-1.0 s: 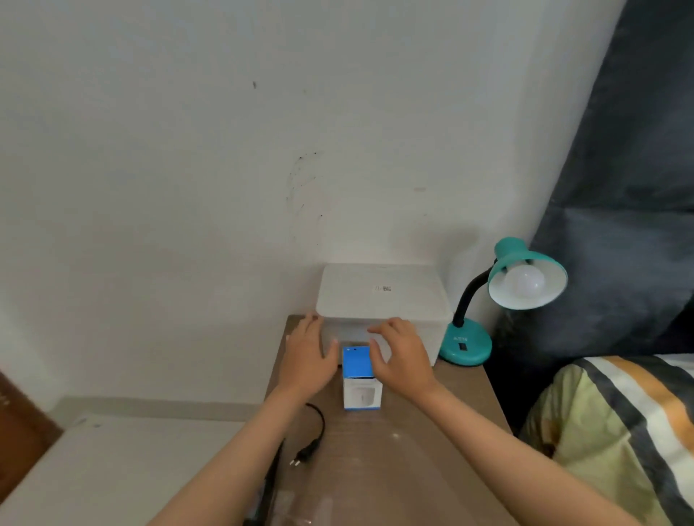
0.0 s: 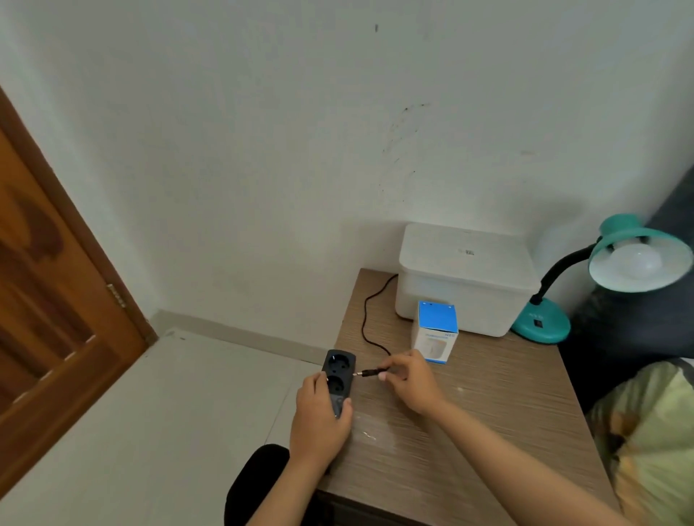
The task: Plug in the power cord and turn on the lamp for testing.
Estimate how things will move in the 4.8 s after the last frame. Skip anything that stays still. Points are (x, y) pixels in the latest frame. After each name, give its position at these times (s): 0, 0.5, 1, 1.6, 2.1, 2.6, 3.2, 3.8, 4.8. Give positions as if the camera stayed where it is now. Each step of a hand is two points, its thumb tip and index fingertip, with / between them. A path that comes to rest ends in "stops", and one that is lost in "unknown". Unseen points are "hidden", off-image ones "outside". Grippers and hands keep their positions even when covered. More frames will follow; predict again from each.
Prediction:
black power plug with cord: (370, 372) (352, 352) (339, 361) stops
left hand: (349, 395)/(328, 369) (349, 395)/(330, 370) (350, 397)/(333, 371) (350, 398)/(334, 373) (364, 406)/(349, 376) (519, 400)/(507, 375) (524, 386)/(512, 354) stops
right hand: (380, 375)/(377, 368) (350, 352)/(350, 344) (341, 367)/(348, 340) (334, 362)/(339, 358) (417, 396)/(412, 388) (543, 368)/(543, 358) (529, 334)/(536, 319) stops

